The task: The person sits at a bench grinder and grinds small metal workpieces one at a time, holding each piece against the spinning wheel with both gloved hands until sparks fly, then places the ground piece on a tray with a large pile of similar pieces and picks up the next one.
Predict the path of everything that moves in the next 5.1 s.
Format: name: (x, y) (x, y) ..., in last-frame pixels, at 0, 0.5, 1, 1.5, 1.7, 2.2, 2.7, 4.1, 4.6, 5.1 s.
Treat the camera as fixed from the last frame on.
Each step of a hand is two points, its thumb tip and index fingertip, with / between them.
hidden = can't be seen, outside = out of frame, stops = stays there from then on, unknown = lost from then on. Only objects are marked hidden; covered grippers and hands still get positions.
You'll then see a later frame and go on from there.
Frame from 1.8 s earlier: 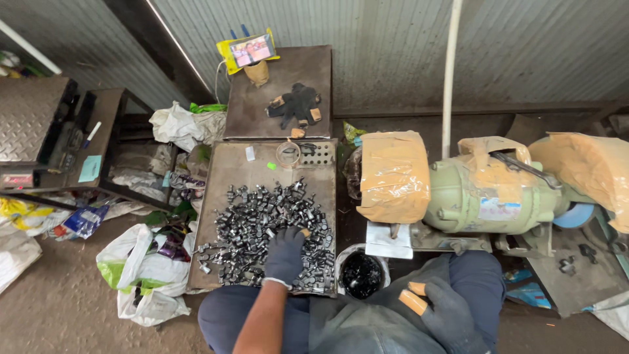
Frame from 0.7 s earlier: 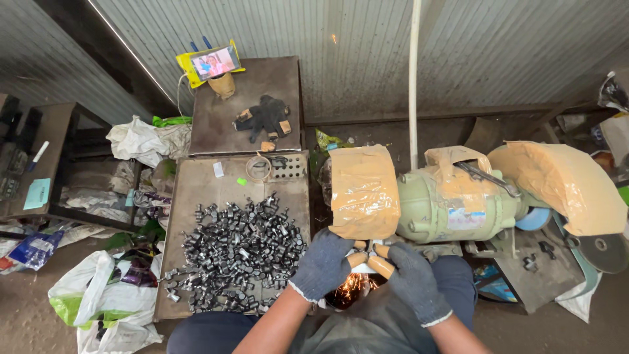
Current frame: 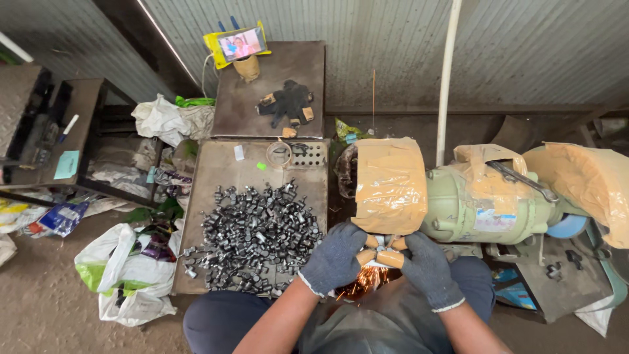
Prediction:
small metal workpiece: hidden hidden hidden hidden (381, 259) (388, 242) (388, 245) hidden hidden hidden
left hand: (371, 256)/(368, 244) (345, 298)/(346, 283) (276, 256)/(281, 237) (339, 282)/(333, 256) (375, 274)/(367, 250) (379, 252)/(375, 239) (374, 252)/(373, 239) (318, 266)/(317, 262) (383, 251)/(378, 232) (376, 254)/(375, 241)
right hand: (385, 256)/(393, 244) (393, 297)/(402, 282) (383, 301)/(389, 286) (366, 300)/(363, 277) (391, 277)/(392, 259) (388, 257)/(391, 242) (389, 256)/(399, 245) (375, 298)/(374, 275) (391, 256)/(399, 246) (387, 256)/(392, 241)

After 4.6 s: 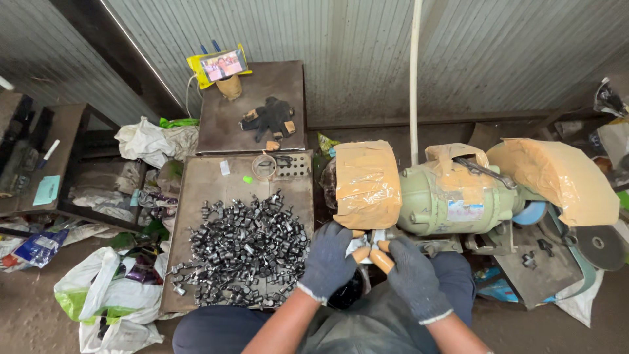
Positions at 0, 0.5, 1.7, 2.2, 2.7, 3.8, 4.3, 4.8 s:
small metal workpiece: hidden hidden hidden hidden hidden hidden (378, 282) (371, 245)
left hand: (366, 250)/(360, 232) (360, 255)/(359, 242) (242, 257)/(242, 253) (362, 263)/(359, 245) (358, 257)/(357, 245) (264, 274)/(259, 262) (363, 304)/(375, 290) (364, 252)/(360, 239)
right hand: (375, 256)/(382, 246) (372, 256)/(375, 242) (381, 297)/(384, 285) (381, 264)/(386, 253) (372, 260)/(371, 243) (395, 304)/(400, 292) (363, 291)/(356, 277) (372, 258)/(377, 245)

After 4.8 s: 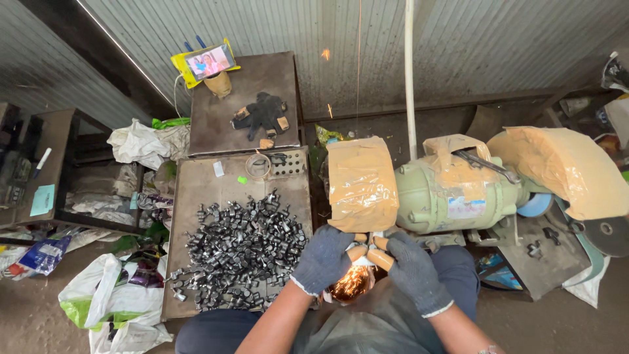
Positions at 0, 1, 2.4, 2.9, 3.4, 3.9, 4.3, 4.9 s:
small metal workpiece: hidden hidden hidden hidden hidden hidden (371, 265) (369, 245)
left hand: (363, 251)/(359, 237) (340, 292)/(334, 279) (365, 251)/(365, 232) (355, 257)/(349, 244) (348, 297)/(344, 287) (250, 276)/(250, 265) (363, 288)/(361, 278) (360, 256)/(357, 243)
right hand: (372, 255)/(376, 242) (386, 291)/(394, 276) (373, 254)/(377, 239) (370, 255)/(376, 243) (386, 294)/(391, 278) (382, 294)/(386, 280) (379, 273)/(378, 260) (372, 258)/(375, 244)

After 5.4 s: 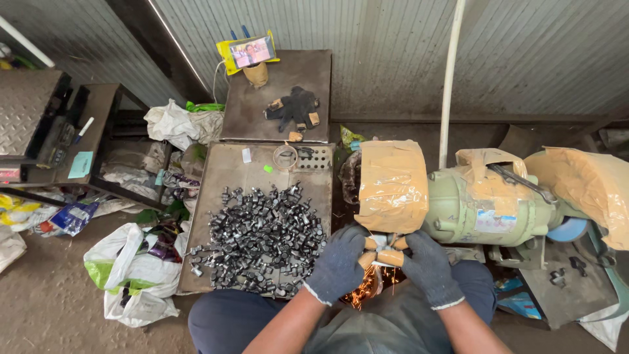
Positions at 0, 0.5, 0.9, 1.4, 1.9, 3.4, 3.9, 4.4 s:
left hand: (372, 255)/(367, 244) (306, 245)/(309, 234) (298, 251)/(301, 231) (289, 251)/(282, 238) (313, 268)/(317, 254) (386, 255)/(383, 237) (387, 260)/(385, 248) (382, 263)/(379, 247)
right hand: (387, 254)/(396, 244) (408, 304)/(417, 291) (379, 299)/(381, 283) (433, 286)/(420, 283) (401, 290)/(392, 284) (395, 269)/(400, 249) (397, 266)/(398, 249) (394, 267)/(393, 250)

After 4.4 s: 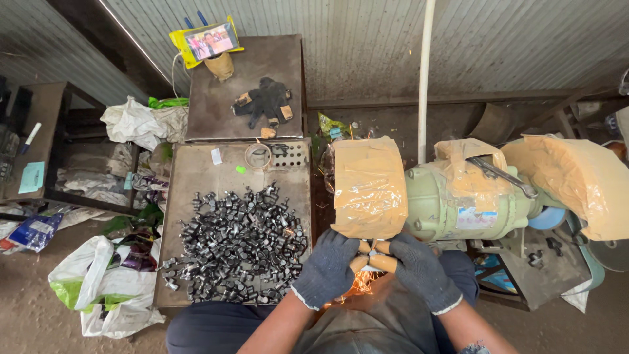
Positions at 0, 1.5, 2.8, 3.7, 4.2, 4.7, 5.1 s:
small metal workpiece: hidden hidden (374, 250) (371, 249) (364, 271) hidden hidden
left hand: (364, 261)/(359, 245) (267, 245)/(276, 232) (369, 260)/(360, 244) (360, 260)/(359, 248) (352, 283)/(343, 277) (346, 306)/(342, 272) (360, 270)/(363, 244)
right hand: (376, 263)/(375, 245) (384, 305)/(386, 284) (383, 266)/(389, 252) (375, 258)/(378, 242) (367, 278)/(378, 257) (362, 307)/(366, 275) (381, 272)/(384, 253)

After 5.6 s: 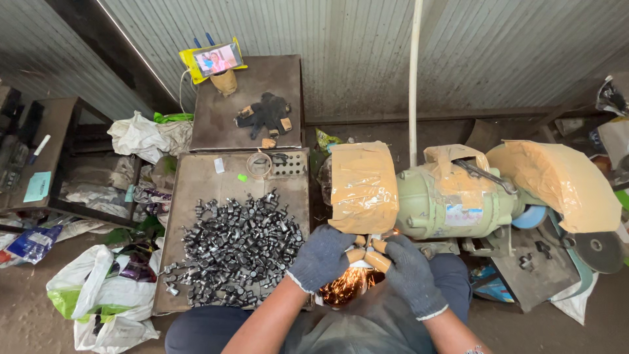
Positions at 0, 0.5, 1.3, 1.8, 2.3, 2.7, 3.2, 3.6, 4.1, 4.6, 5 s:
left hand: (363, 255)/(359, 242) (358, 262)/(357, 249) (298, 275)/(298, 264) (276, 287)/(279, 262) (337, 276)/(341, 259) (302, 318)/(300, 307) (299, 275)/(287, 264) (296, 277)/(282, 262) (291, 277)/(298, 263) (283, 263)/(288, 251) (305, 288)/(298, 270)
right hand: (371, 258)/(374, 242) (370, 263)/(372, 244) (391, 303)/(400, 286) (357, 302)/(359, 282) (359, 296)/(358, 272) (419, 291)/(416, 278) (393, 295)/(393, 278) (372, 302)/(369, 285) (364, 303)/(364, 288) (348, 307)/(347, 287) (337, 301)/(334, 290)

